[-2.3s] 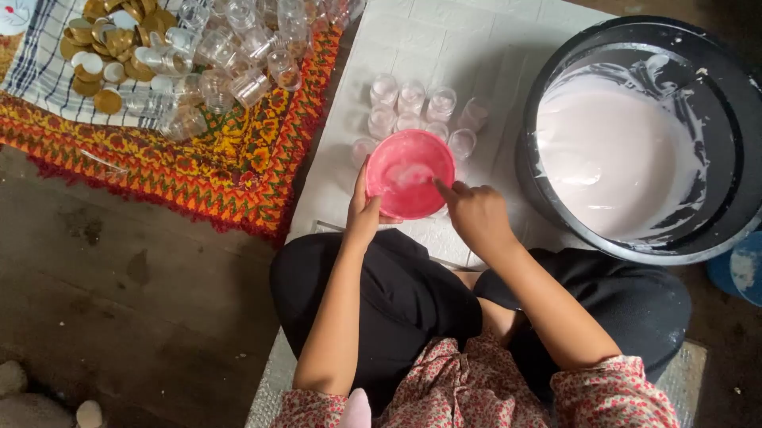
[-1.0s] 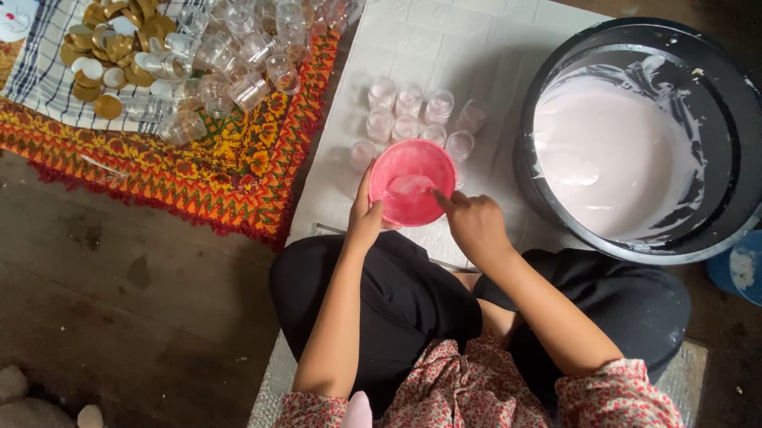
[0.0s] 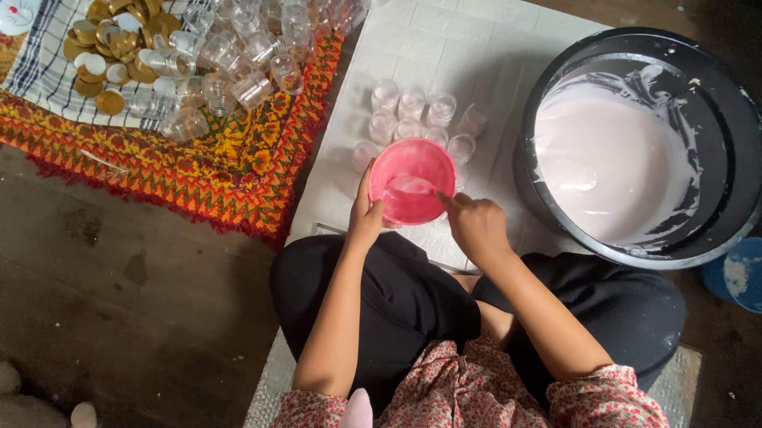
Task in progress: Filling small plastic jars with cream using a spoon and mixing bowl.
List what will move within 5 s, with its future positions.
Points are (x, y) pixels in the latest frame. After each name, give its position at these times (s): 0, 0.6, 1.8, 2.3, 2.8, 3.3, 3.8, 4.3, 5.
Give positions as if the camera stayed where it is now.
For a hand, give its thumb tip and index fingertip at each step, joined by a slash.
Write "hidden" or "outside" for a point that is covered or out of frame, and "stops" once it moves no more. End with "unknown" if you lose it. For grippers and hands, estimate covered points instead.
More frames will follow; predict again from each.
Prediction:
right hand: (457, 207)/(438, 196) (449, 214)/(445, 205) (450, 221)/(448, 210) (440, 222)/(450, 224) (442, 212)/(447, 208) (441, 224)/(438, 212) (441, 221)/(438, 208) (434, 221)/(434, 208) (446, 216)/(446, 198)

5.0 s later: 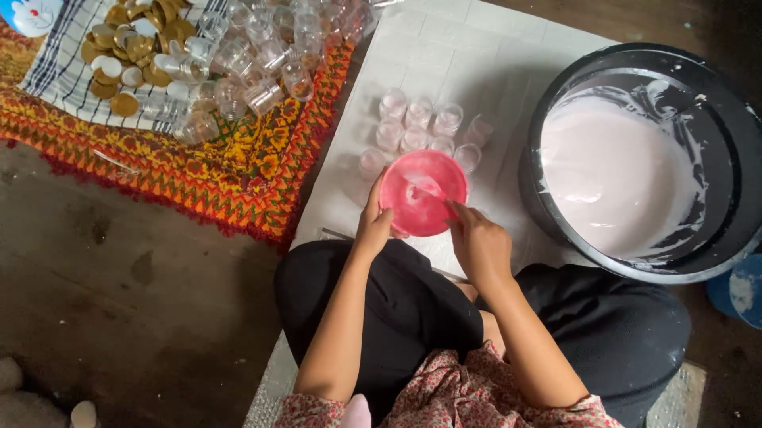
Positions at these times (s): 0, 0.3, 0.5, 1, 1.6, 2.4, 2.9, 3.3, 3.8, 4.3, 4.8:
pink plastic spoon: (433, 194) (428, 196) (425, 205) (425, 202) (425, 204) (434, 205) (427, 217) (430, 214) (439, 213) (431, 228) (438, 215)
left hand: (389, 211)/(386, 167) (390, 211)/(385, 164) (392, 213)/(389, 167) (394, 210)/(391, 165) (395, 211)/(400, 169) (385, 201)/(384, 171) (386, 202)/(387, 168) (389, 205)/(391, 170) (393, 210)/(397, 171) stops
right hand: (451, 222)/(451, 204) (455, 224)/(448, 208) (453, 227)/(442, 213) (453, 222)/(439, 208) (454, 227)/(444, 211) (467, 229)/(455, 213) (453, 232)/(451, 227) (457, 226)/(460, 226) (464, 228)/(475, 230) (462, 237)/(462, 235) (470, 231)/(468, 227)

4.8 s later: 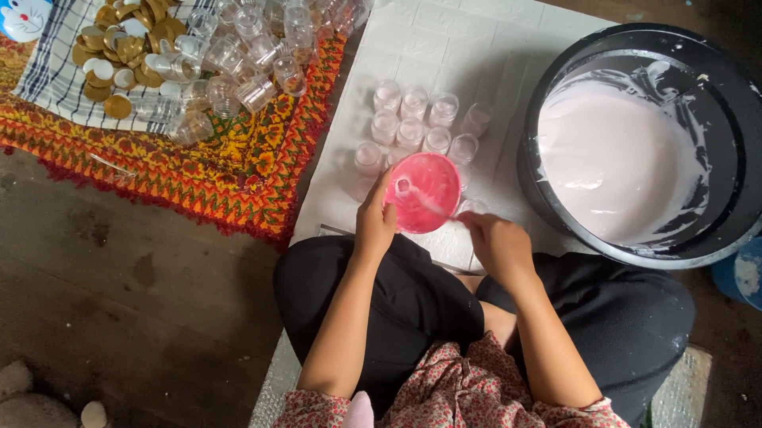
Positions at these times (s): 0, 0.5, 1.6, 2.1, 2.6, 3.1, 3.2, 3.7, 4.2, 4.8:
pink plastic funnel: (423, 193) (422, 193) (421, 195) (419, 193) (418, 196) (417, 193) (415, 192) (411, 185) (407, 182) (403, 173)
pink plastic spoon: (435, 209) (441, 202) (447, 183) (448, 196) (427, 173) (426, 175) (408, 192) (424, 183) (420, 197) (435, 182)
left hand: (389, 206)/(393, 167) (389, 206)/(394, 167) (388, 208)/(397, 168) (386, 207)/(392, 167) (382, 208)/(392, 169) (387, 209)/(390, 167) (386, 209)/(389, 167) (378, 204)/(375, 164) (381, 205)/(371, 166) (378, 199)/(361, 166)
right hand: (467, 225)/(465, 221) (468, 221)/(471, 217) (484, 184)/(487, 182) (484, 195)/(486, 192) (461, 164)/(454, 166) (452, 170)/(454, 175) (436, 185)/(444, 192) (448, 203)/(456, 208) (444, 219)/(459, 221) (458, 209)/(466, 212)

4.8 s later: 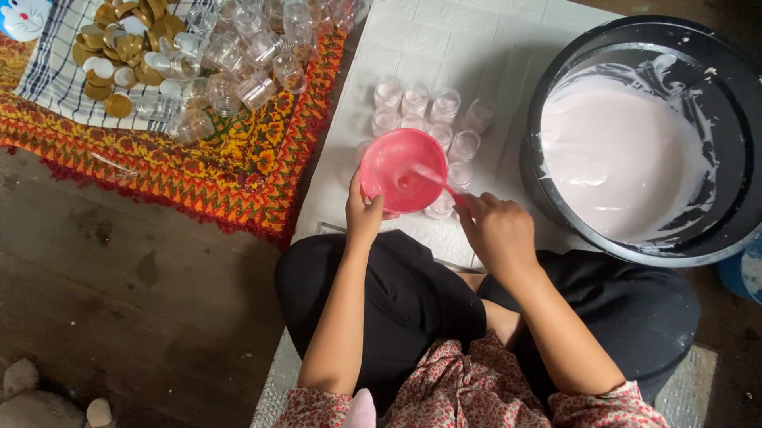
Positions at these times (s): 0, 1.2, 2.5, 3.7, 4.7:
pink plastic spoon: (436, 180) (418, 184) (406, 183) (416, 178) (470, 164)
right hand: (460, 207)/(468, 210) (444, 201)/(453, 204) (440, 192)/(430, 188) (450, 195)/(442, 190) (485, 199)/(471, 213)

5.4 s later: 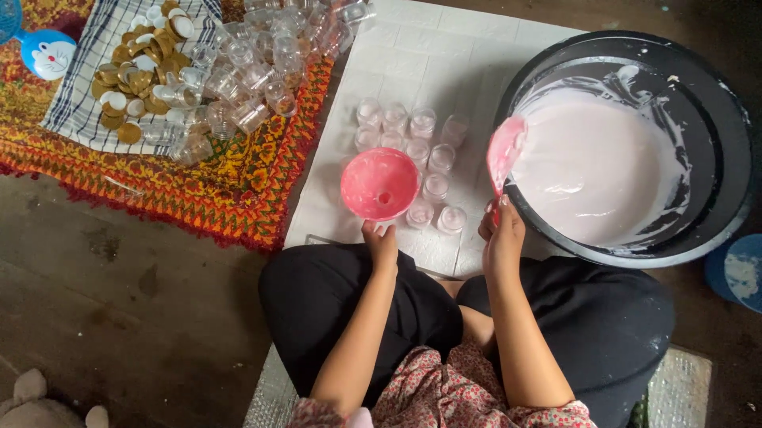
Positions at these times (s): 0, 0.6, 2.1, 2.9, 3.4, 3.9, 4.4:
pink plastic funnel: (380, 184) (376, 187) (381, 194) (403, 193) (397, 195) (403, 200) (405, 196)
pink plastic spoon: (502, 159) (512, 161) (436, 174) (413, 199) (410, 200) (419, 203) (421, 198)
left hand: (394, 226)/(369, 216) (407, 207)/(381, 206) (402, 239)/(370, 236) (374, 198)/(369, 187) (362, 199)/(361, 178) (370, 203)/(369, 173) (372, 197)/(368, 174)
right hand: (504, 196)/(488, 212) (510, 199)/(494, 211) (462, 211)/(451, 216) (434, 228)/(430, 208) (433, 232)/(422, 211) (440, 229)/(435, 215) (439, 230)/(439, 216)

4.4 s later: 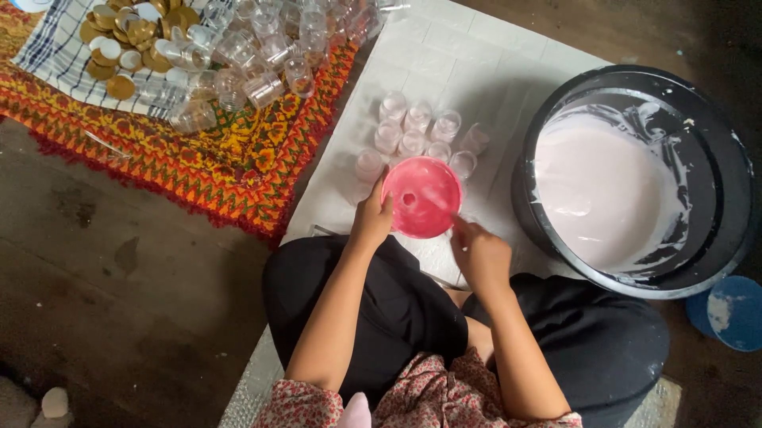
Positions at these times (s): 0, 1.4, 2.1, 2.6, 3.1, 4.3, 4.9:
pink plastic spoon: (439, 202) (419, 196) (417, 202) (432, 205) (424, 221) (432, 213) (436, 207)
right hand: (454, 237)/(456, 223) (447, 222)/(446, 213) (444, 232)/(444, 221) (456, 233)/(456, 221) (461, 244)/(460, 231) stops

